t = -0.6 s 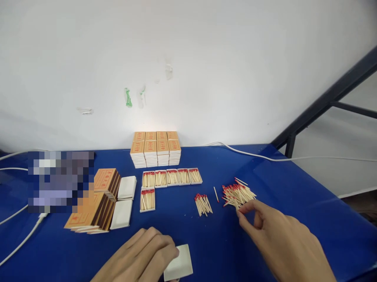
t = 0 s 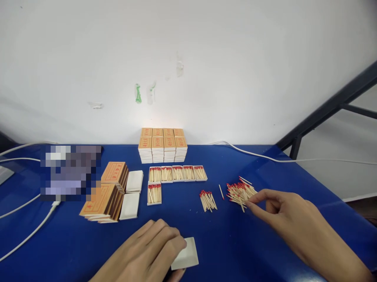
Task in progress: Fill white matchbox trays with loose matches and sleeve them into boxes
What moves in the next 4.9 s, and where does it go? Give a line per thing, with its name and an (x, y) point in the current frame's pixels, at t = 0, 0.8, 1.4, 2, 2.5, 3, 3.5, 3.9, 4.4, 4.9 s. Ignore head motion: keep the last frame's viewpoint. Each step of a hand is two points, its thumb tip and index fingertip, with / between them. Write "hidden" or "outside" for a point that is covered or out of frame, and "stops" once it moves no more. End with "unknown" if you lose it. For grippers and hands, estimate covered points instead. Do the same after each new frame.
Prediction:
red-tipped match: (244, 200) (211, 201) (216, 210) (215, 208) (216, 201) (217, 203) (222, 194) (218, 194) (216, 199) (216, 199)
right hand: (245, 199)/(251, 208) (214, 203)/(221, 213) (222, 212)/(229, 220) (223, 218)/(228, 224) (225, 208)/(226, 214) (225, 214)/(224, 222) (224, 197)/(227, 204) (224, 198)/(224, 204) (222, 214)/(225, 213) (228, 193)/(231, 199)

